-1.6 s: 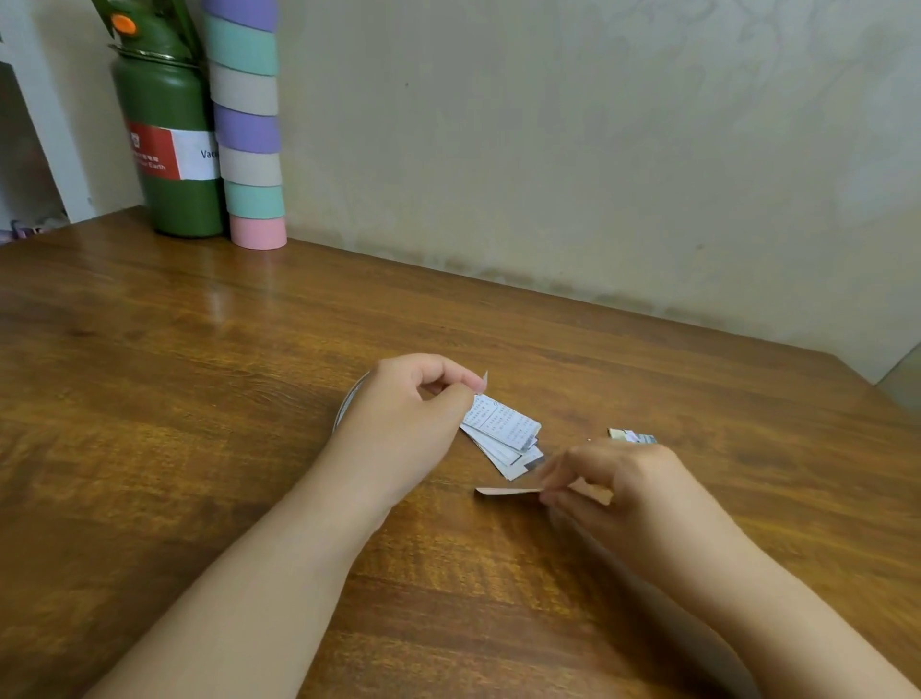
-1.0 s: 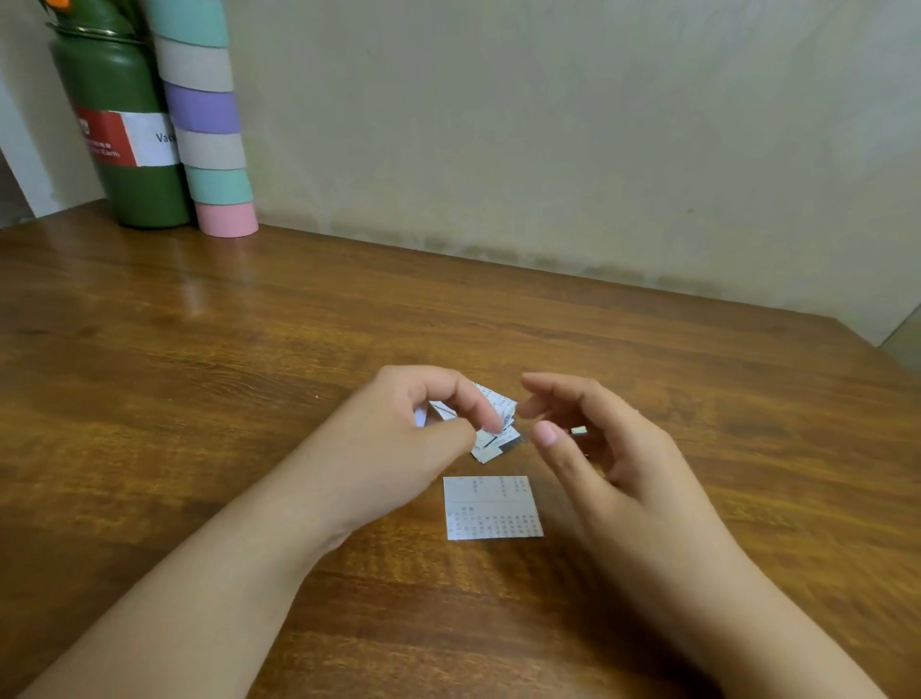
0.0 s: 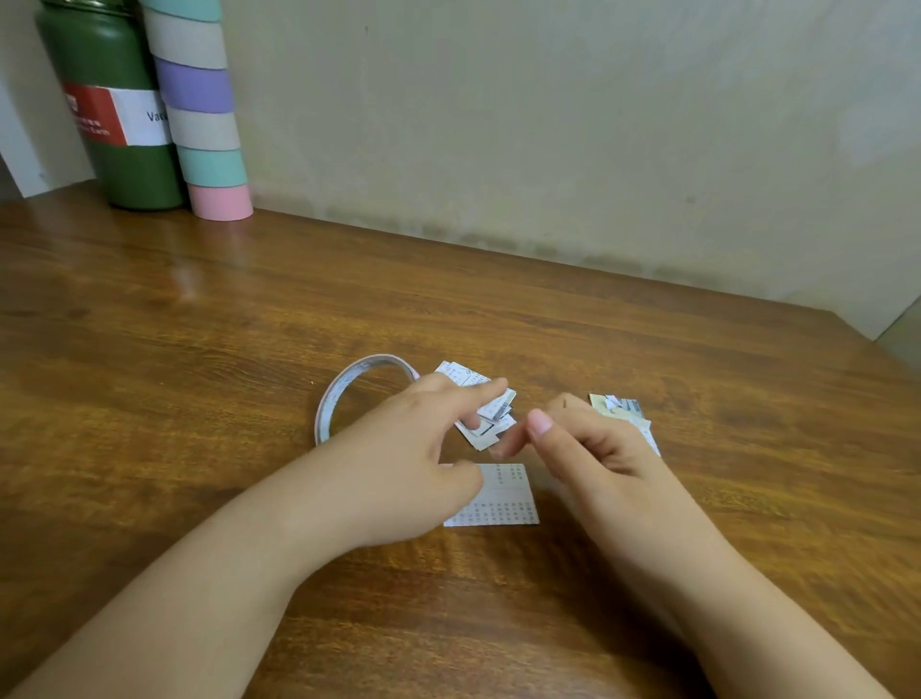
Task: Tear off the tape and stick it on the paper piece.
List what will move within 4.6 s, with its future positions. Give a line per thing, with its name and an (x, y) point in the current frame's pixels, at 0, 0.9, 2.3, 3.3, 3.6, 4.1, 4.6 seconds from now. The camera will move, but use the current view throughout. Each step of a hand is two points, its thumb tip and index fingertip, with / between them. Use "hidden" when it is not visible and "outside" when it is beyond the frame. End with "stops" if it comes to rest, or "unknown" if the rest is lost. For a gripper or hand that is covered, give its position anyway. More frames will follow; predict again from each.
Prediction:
small clear tape piece: (497, 451) (494, 479) (500, 484) (503, 480) (503, 482) hidden hidden
left hand: (472, 447)/(532, 381) (485, 440)/(474, 446) (467, 530)/(498, 488) (482, 537)/(503, 489) (467, 552)/(513, 489) (459, 536)/(490, 498) (457, 537)/(492, 495)
right hand: (527, 412)/(491, 457) (534, 477)/(487, 493) (529, 474)/(494, 491) (540, 466)/(495, 482) (550, 475)/(494, 486) (556, 474)/(508, 482) (566, 451)/(534, 458)

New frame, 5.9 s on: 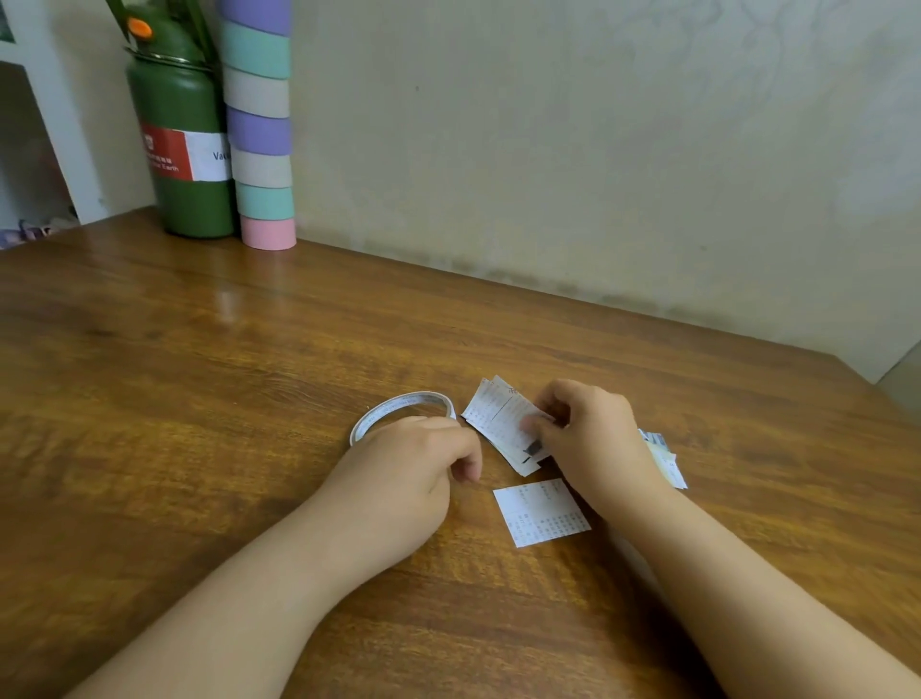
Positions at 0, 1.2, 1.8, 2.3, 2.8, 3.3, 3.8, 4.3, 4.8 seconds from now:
printed paper piece with a dividing line: (511, 422) (559, 494) (538, 505) (538, 506) (536, 506) (539, 507) stops
left hand: (427, 448)/(480, 473) (503, 508)/(503, 504) (505, 518)/(512, 505) (502, 523)/(515, 507) (501, 522)/(512, 508) (504, 527)/(524, 502) (507, 529)/(525, 506) (498, 523)/(526, 502) (503, 522)/(524, 505)
right hand: (531, 413)/(534, 415) (559, 464)/(568, 496) (542, 473)/(554, 495) (539, 477)/(555, 499) (539, 475)/(554, 494) (538, 474)/(555, 495) (537, 475)/(553, 492) (555, 473)/(574, 498) (562, 487)/(578, 505)

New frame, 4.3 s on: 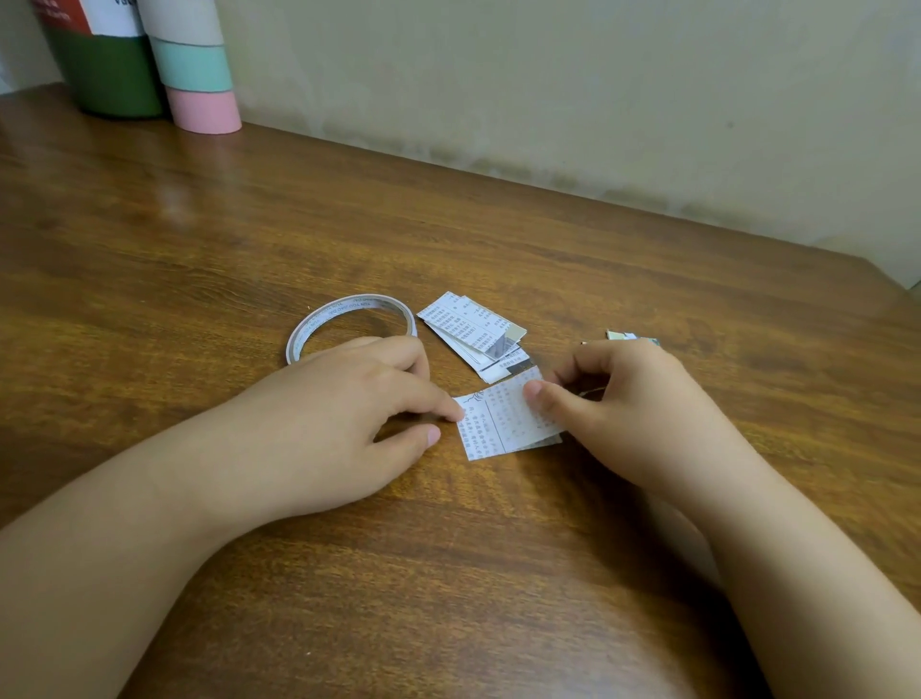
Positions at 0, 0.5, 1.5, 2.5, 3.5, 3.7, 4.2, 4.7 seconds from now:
printed paper piece with a dividing line: (505, 417) (509, 420) (506, 421) (499, 344) (490, 435) stops
left hand: (445, 432)/(487, 411) (446, 430)/(485, 414) (447, 430)/(484, 411) (457, 327)/(443, 348) (467, 409)/(436, 413) (470, 411)/(435, 409) stops
right hand: (525, 379)/(545, 406) (533, 394)/(550, 414) (517, 398)/(544, 407) (533, 335)/(563, 322) (509, 405)/(535, 423) (475, 411)/(522, 390) (459, 419)/(494, 400) (488, 392)/(527, 385)

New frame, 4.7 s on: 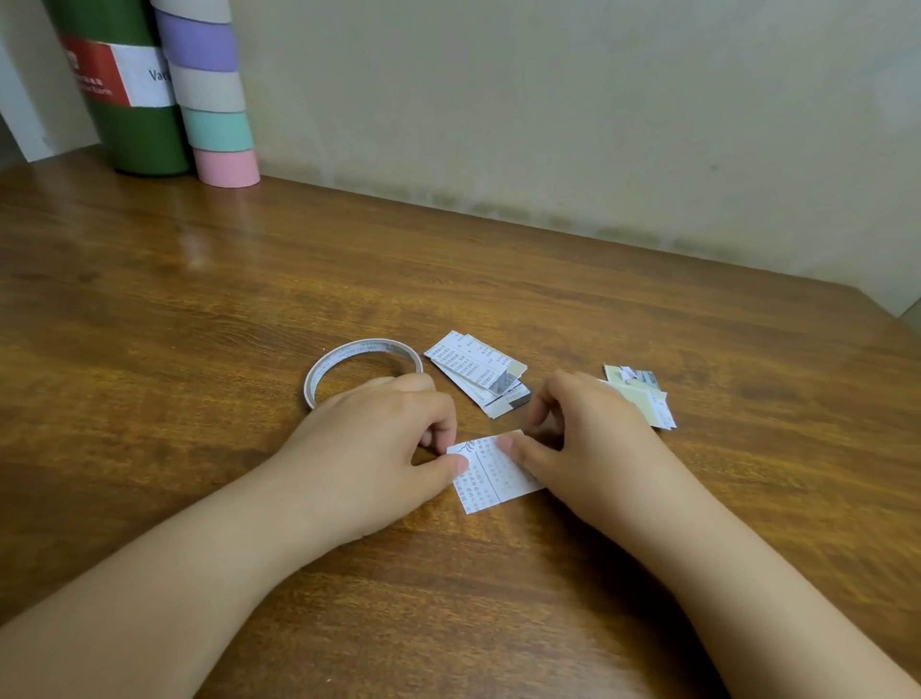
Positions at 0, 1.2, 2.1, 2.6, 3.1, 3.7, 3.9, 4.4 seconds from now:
thin white tape roll: (363, 376) (363, 376) (363, 376) (373, 349) (430, 366) (460, 375) (457, 359) (458, 284)
printed paper piece with a dividing line: (495, 470) (496, 471) (495, 471) (586, 389) (605, 394) hidden hidden hidden
left hand: (475, 452)/(447, 447) (475, 450)/(446, 447) (474, 449)/(447, 448) (423, 379)/(462, 378) (422, 376)/(451, 372) (463, 384)/(473, 372) (471, 382)/(471, 410) (491, 299)/(502, 349)
right hand: (492, 427)/(528, 420) (485, 425)/(525, 418) (476, 433)/(507, 408) (610, 373)/(615, 382) (552, 369)/(552, 327) (513, 357)/(506, 350) (512, 359)/(503, 325) (507, 300)/(506, 269)

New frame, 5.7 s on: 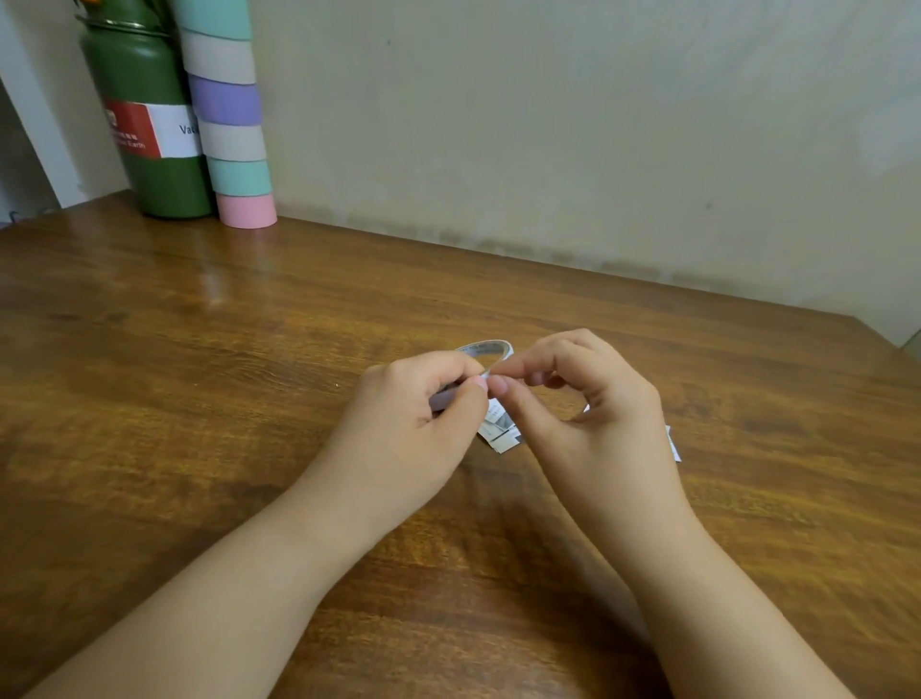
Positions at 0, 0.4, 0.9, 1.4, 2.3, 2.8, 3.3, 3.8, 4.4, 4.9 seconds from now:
thin white tape roll: (469, 369) (458, 382) (450, 344) (443, 390) (438, 409) (437, 396) (440, 375) (461, 366) stops
small clear tape piece: (486, 376) (484, 379) (531, 365) (503, 307) (464, 337) (458, 328) (505, 345) (519, 359) stops
left hand: (485, 375)/(493, 410) (486, 378)/(487, 424) (439, 323)/(466, 350) (463, 365)/(511, 325) (453, 370)/(485, 368) (438, 360)/(465, 351) (475, 376)/(519, 347) (493, 372)/(543, 348) (497, 379)/(543, 366) (489, 374)/(542, 352)
right hand: (489, 381)/(492, 383) (490, 378)/(494, 391) (529, 363)/(532, 373) (557, 353)/(488, 308) (542, 386)/(463, 324) (539, 387)/(469, 326) (530, 361)/(524, 358) (526, 371)/(524, 371) (518, 378)/(512, 377) (517, 378)/(510, 378)

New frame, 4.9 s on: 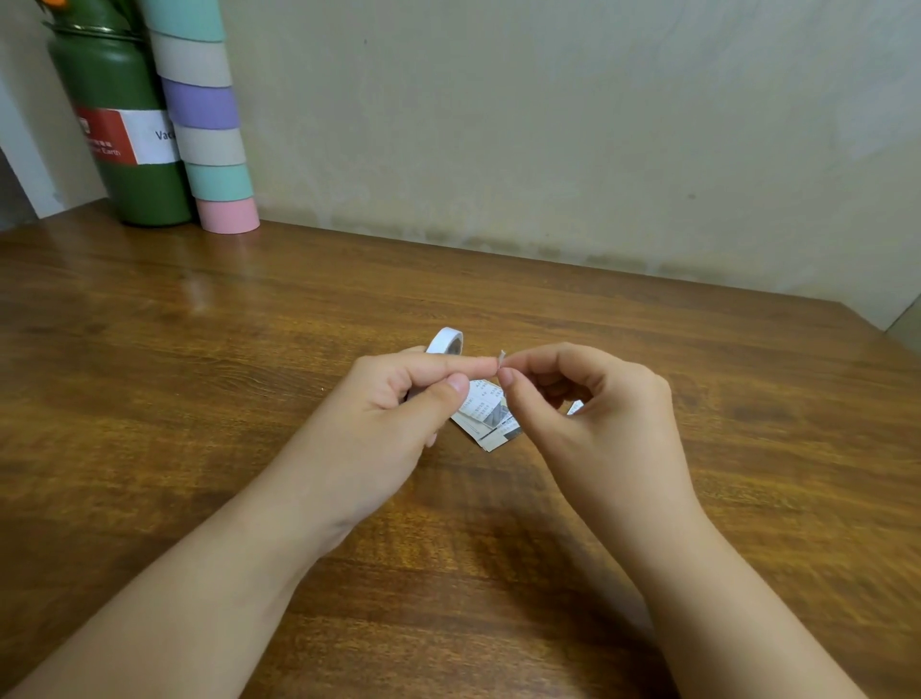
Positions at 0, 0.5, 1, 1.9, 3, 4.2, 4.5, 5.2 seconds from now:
thin white tape roll: (440, 363) (441, 363) (441, 365) (413, 358) (400, 356) (384, 349) (398, 363) (410, 376)
printed paper piece: (484, 402) (484, 402) (484, 402) (484, 402) (469, 398) (461, 492) stops
small clear tape piece: (501, 360) (500, 360) (499, 359) (474, 352) (467, 359) (448, 354) (465, 368) (469, 403)
white tape backing scrap: hidden hidden (502, 362) (581, 356) hidden hidden hidden hidden
left hand: (470, 373)/(522, 349) (466, 371)/(517, 353) (466, 369)/(516, 355) (441, 354)/(486, 353) (432, 355)/(469, 365) (420, 350)/(456, 357) (437, 375)/(472, 377) (440, 399)/(472, 404)
right hand: (500, 376)/(493, 376) (499, 374)/(492, 378) (499, 372)/(495, 380) (594, 353)/(584, 373) (476, 402)/(484, 380) (477, 499)/(496, 498) (492, 377)/(468, 342) (476, 405)/(463, 408)

